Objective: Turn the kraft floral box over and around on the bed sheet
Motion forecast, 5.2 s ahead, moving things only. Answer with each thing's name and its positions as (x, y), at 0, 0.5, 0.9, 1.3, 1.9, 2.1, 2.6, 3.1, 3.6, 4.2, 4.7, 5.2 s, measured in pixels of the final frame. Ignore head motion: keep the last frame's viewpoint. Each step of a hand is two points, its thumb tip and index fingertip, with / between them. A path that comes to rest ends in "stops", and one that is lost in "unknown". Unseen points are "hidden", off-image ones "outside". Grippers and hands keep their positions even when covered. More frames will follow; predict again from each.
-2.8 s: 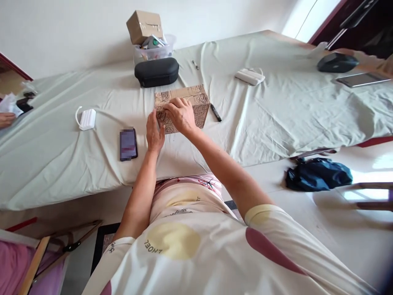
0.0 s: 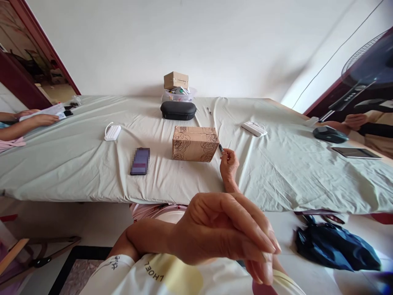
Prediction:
left hand: (265, 258)/(266, 250) (272, 259)/(264, 246) (269, 260)/(259, 249) (267, 238)/(252, 231) (273, 218)/(261, 211) (274, 226)/(264, 220) (269, 222)/(260, 220) (270, 214)/(261, 216) (261, 204)/(258, 210) (230, 171)/(234, 176) (186, 140)/(190, 135) (186, 145)/(189, 139)
right hand: (224, 152)/(222, 151) (224, 152)/(223, 150) (224, 152)/(222, 150) (224, 152)/(222, 150) (223, 153)/(221, 151) (223, 153)/(221, 151) (219, 161)/(218, 157) (220, 161)/(222, 156) (224, 155)/(225, 150) (217, 146)/(216, 142) (192, 141)/(189, 140) (212, 145)/(215, 141)

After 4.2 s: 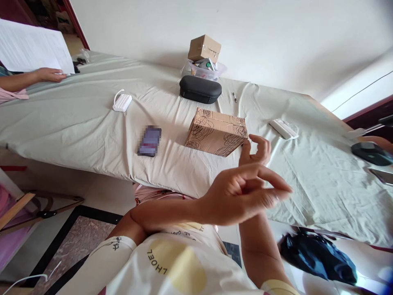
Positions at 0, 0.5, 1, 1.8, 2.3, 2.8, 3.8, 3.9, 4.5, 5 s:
kraft floral cardboard box: (216, 133) (220, 129) (218, 133) (220, 126) (210, 123) (211, 122) (209, 128) (205, 127) (208, 127) (207, 129)
left hand: (297, 192)/(287, 193) (212, 127)/(217, 122) (207, 132)/(212, 127) (202, 129)/(196, 126) (190, 136)/(188, 136) (194, 138)/(190, 144) (188, 134)/(182, 130) (188, 135)/(181, 130) (186, 137)/(183, 132) (186, 136)/(182, 134)
right hand: (246, 141)/(246, 136) (216, 129)/(213, 127) (237, 139)/(241, 134) (250, 139)/(246, 135) (213, 145)/(217, 138) (223, 146)/(225, 140) (227, 145)/(233, 140) (218, 147)/(222, 143) (214, 149)/(222, 148) (216, 151)/(223, 151)

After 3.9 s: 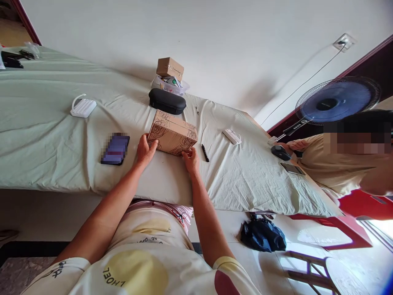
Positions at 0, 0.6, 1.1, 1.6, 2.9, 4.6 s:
kraft floral cardboard box: (173, 134) (175, 134) (175, 135) (176, 135) (175, 134) (182, 125)
left hand: (157, 141)/(151, 137) (156, 143)/(152, 138) (156, 142)/(152, 140) (155, 141)/(151, 139) (153, 141)/(152, 140) (168, 147)/(167, 152)

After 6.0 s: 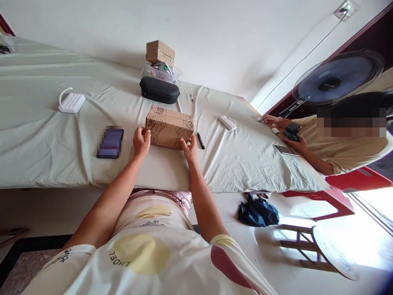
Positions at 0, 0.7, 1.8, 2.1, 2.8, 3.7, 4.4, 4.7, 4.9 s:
left hand: (148, 129)/(146, 132) (149, 128)/(147, 133) (154, 133)/(150, 127) (154, 135)/(150, 126) (150, 131)/(145, 124) (159, 134)/(161, 127) (161, 141)/(161, 139) (158, 141)/(158, 143) (158, 140)/(157, 143)
right hand: (181, 138)/(187, 129) (194, 138)/(187, 140) (195, 138)/(190, 135) (195, 138)/(193, 135) (190, 138)/(189, 133) (187, 137)/(188, 136) (182, 138)/(184, 137) (177, 144)/(178, 143) (177, 141)/(179, 138)

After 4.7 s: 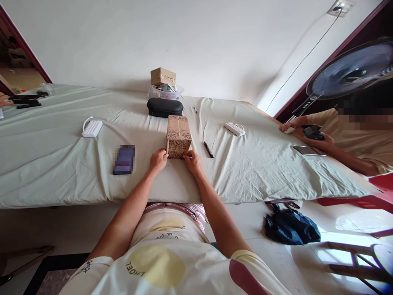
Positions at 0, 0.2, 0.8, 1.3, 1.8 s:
right hand: (184, 156)/(185, 154) (184, 153)/(186, 150) (198, 196)/(194, 197) (196, 194)/(194, 192) (199, 201)/(198, 206)

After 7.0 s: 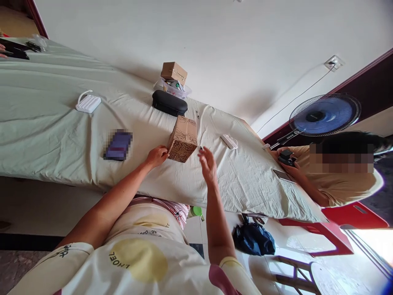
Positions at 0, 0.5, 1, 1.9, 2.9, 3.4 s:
kraft floral cardboard box: (183, 139) (182, 137) (178, 132) (174, 139) stops
left hand: (167, 154)/(166, 157) (166, 153)/(163, 156) (166, 150)/(162, 153) (153, 136)/(157, 140) (163, 140)/(160, 129) (165, 143)/(160, 130)
right hand: (201, 155)/(201, 147) (191, 147)/(187, 150) (182, 152)/(188, 141) (183, 152)/(188, 143) (179, 153)/(188, 141) (173, 158)/(185, 142)

